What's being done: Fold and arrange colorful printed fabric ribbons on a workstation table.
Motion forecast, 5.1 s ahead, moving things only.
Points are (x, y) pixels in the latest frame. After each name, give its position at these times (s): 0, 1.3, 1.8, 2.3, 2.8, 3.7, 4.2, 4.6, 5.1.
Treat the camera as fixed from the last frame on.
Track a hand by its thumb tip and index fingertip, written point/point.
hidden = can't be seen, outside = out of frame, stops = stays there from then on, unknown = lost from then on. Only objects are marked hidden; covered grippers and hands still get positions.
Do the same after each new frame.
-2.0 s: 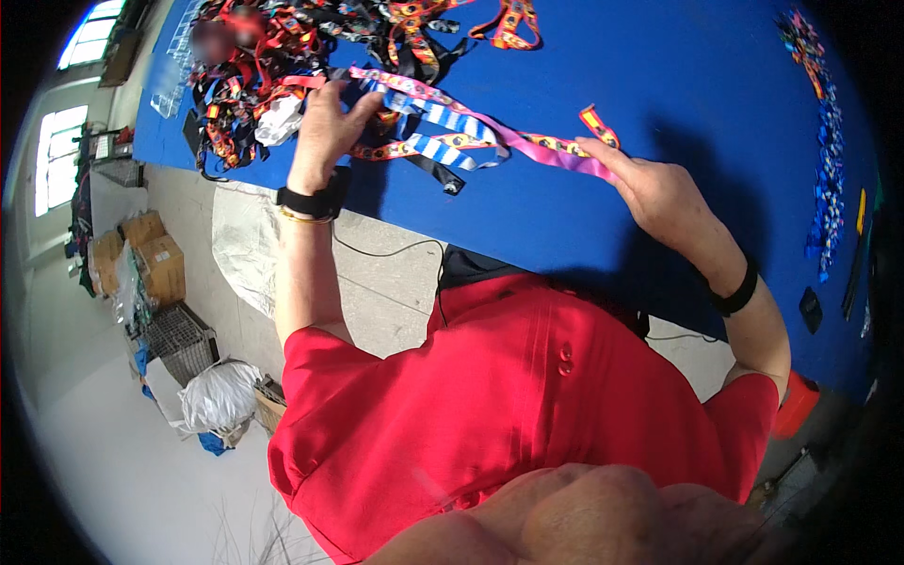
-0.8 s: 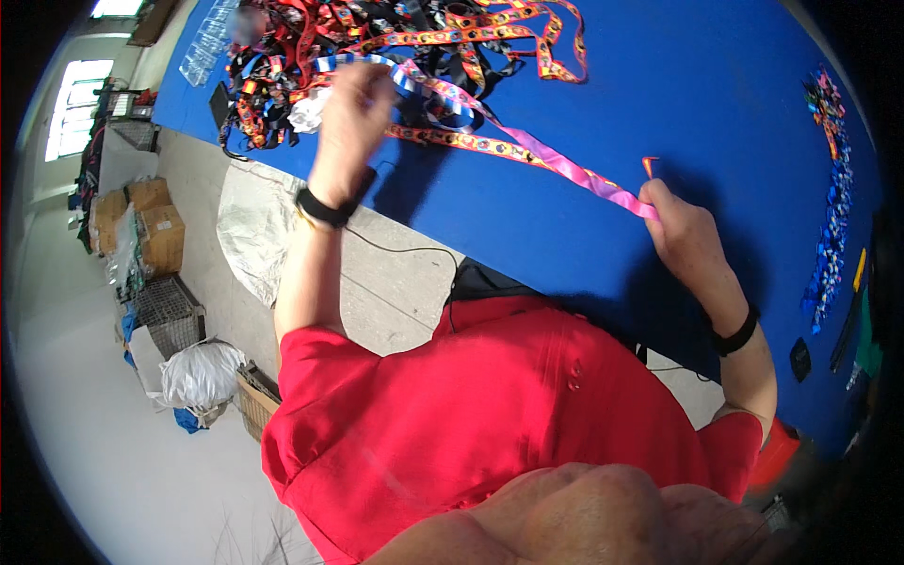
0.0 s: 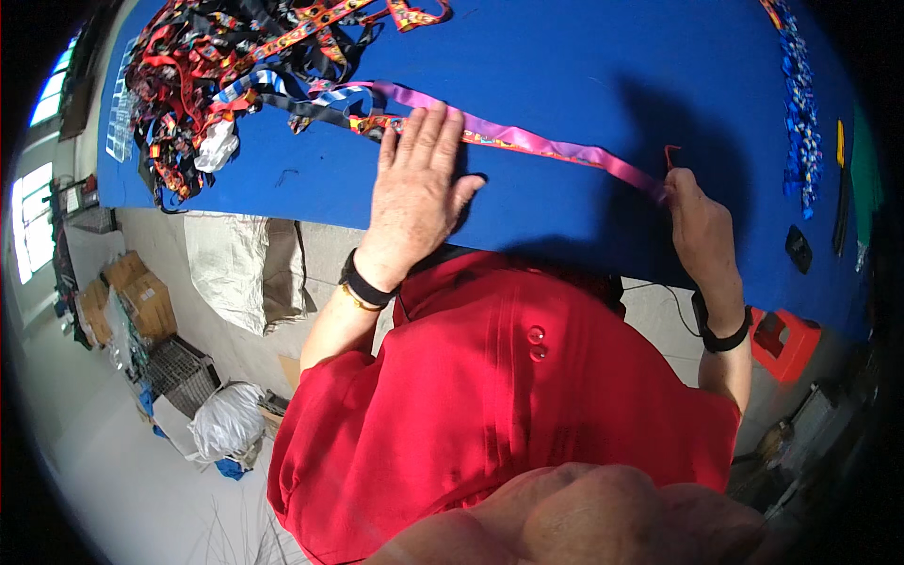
pink printed ribbon: (520, 138) (474, 128) (522, 100) (521, 84) stops
orange and red printed ribbon: (520, 150) (544, 153) (544, 153) (544, 153) (539, 155) (531, 166) (536, 161) (535, 160) (543, 169)
blue and white striped ribbon: (290, 93) (290, 93) (290, 93) (290, 93) (290, 93) (290, 93) (279, 103) (236, 135) (254, 121)
black ribbon: (311, 109) (311, 109) (311, 109) (311, 109) (311, 109) (284, 121) (325, 142) (323, 136) (292, 144)
left hand: (477, 181)/(461, 113) (555, 246)/(577, 201) (375, 114)/(391, 83) (387, 132)/(390, 85) (384, 150)/(383, 130) (373, 130)/(368, 119) (239, 152)/(230, 145) (309, 105)/(290, 84) (464, 178)/(467, 143)
right hand: (672, 189)/(675, 183) (619, 260)/(616, 249) (718, 152)/(712, 132) (680, 180)/(655, 152) (659, 207)/(663, 203) (666, 216)/(668, 210) (662, 208)/(666, 202) stops

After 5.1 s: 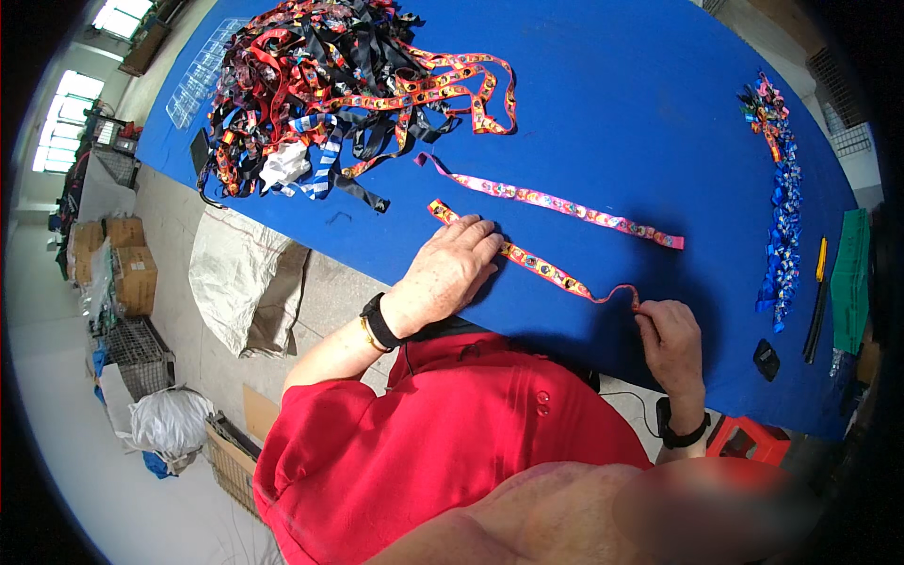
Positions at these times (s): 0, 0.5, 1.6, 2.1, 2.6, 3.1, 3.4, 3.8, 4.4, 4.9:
pink printed ribbon: (548, 202) (548, 202) (548, 202) (548, 202) (548, 202) (548, 202) (562, 207) (573, 217) (578, 233) (582, 236)
orange and red printed ribbon: (554, 274) (562, 280) (536, 267) (541, 276) (535, 285) (541, 290) stops
left hand: (491, 267)/(501, 239) (471, 261)/(459, 248) (410, 215)/(406, 207) (401, 221)/(396, 219) (396, 229)/(390, 228) (399, 197)/(398, 176) (436, 177)/(444, 156) (437, 185)/(424, 179) (436, 182)/(428, 187) (429, 184)/(427, 181)
right hand: (642, 318)/(646, 311) (664, 318)/(668, 312) (677, 313)/(674, 309) (675, 329)/(676, 324) (675, 342)/(669, 336) (702, 285)/(704, 266) (673, 242)/(679, 229) (682, 260)/(689, 260) (699, 296)/(695, 305) (704, 296)/(701, 304)

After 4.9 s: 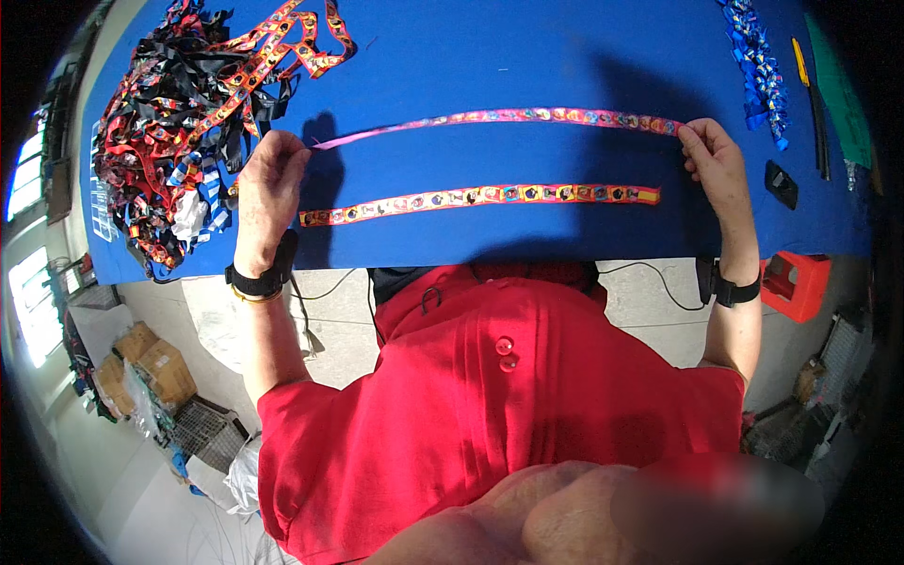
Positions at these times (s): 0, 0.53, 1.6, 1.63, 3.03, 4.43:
pink printed ribbon: (494, 116) (493, 148) (464, 149) stops
left hand: (304, 155)/(300, 153) (308, 177)/(306, 176) (423, 194)/(365, 146) (415, 191)/(355, 147) (473, 203)/(429, 143) (447, 198)/(387, 144)
right hand: (680, 129)/(680, 139) (668, 153)/(676, 161) (558, 207)/(571, 140) (563, 205)/(578, 138) (508, 198)/(514, 130) (549, 178)/(559, 117)

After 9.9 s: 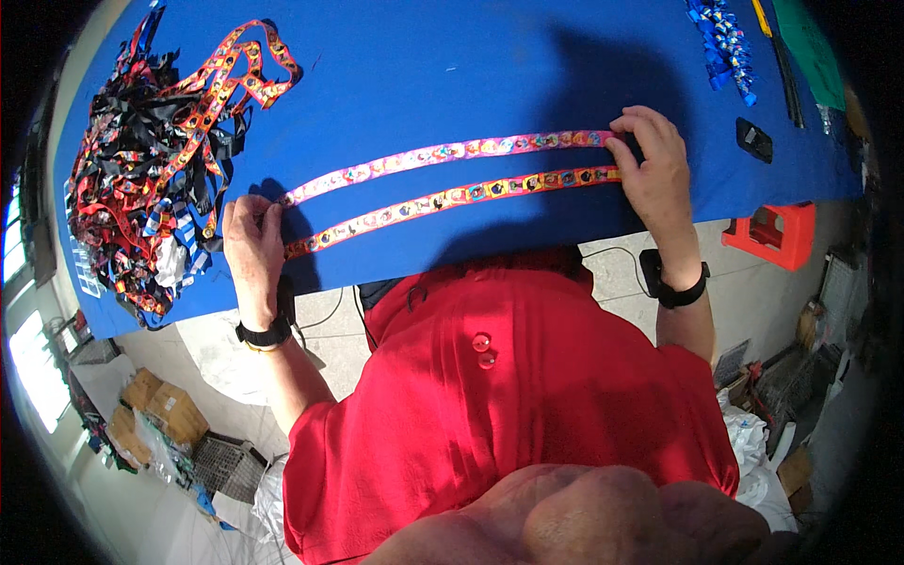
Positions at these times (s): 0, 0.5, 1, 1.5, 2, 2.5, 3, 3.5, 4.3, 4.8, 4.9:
pink printed ribbon: (441, 153) (444, 156) (438, 158) (433, 155) (433, 155) (433, 155) (433, 155) (433, 155) (392, 161) (384, 178) (378, 175)
left hand: (274, 208)/(268, 208) (272, 211)/(264, 210) (273, 213)/(263, 208) (317, 205)/(311, 194) (367, 201)/(362, 170) (369, 207)/(366, 170) (365, 208)/(357, 170) (369, 221)/(364, 171) (376, 208)/(362, 174) (355, 203)/(339, 171) (357, 201)/(342, 180)
right hand: (616, 141)/(622, 127) (613, 143)/(618, 130) (610, 143)/(613, 129) (600, 140)/(602, 122) (559, 166)/(550, 136) (526, 184)/(506, 148) (522, 185)/(502, 149) (506, 178)/(490, 153) (379, 157)/(382, 147) (375, 190)/(376, 181) (368, 187)/(368, 180)

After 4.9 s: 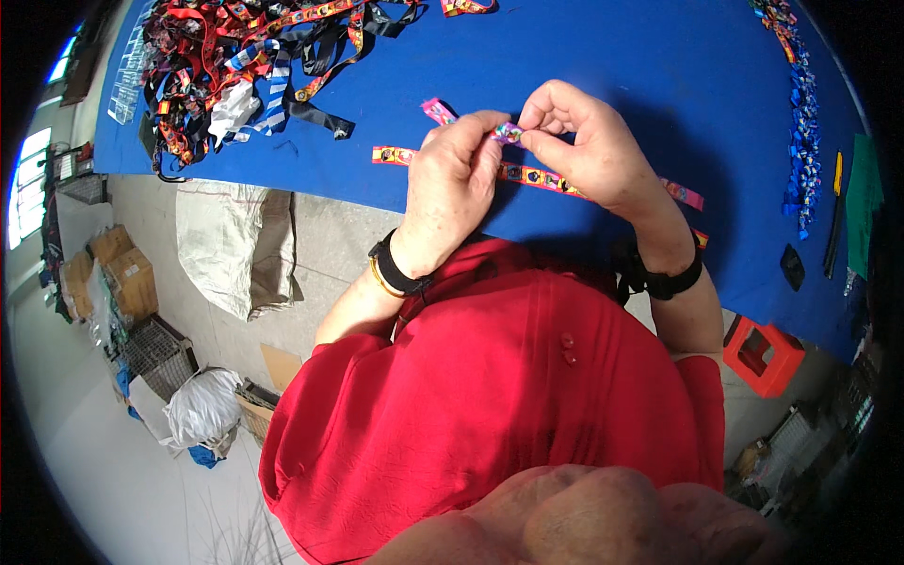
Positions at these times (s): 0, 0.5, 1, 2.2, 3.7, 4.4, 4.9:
pink printed ribbon: (508, 134) (517, 100) (570, 91) (590, 83) (591, 114) (586, 124) (618, 77)
left hand: (498, 143)/(496, 117) (515, 107)/(515, 107) (577, 91)/(569, 96) (559, 40)/(556, 52) (561, 62)/(554, 76) (603, 106)/(595, 112) (625, 18)/(607, 33)
right hand: (524, 136)/(528, 130) (534, 109)/(536, 101) (594, 85)/(600, 84) (663, 88)/(656, 78) (671, 80)/(657, 53) (624, 103)/(609, 89) (687, 48)/(671, 36)

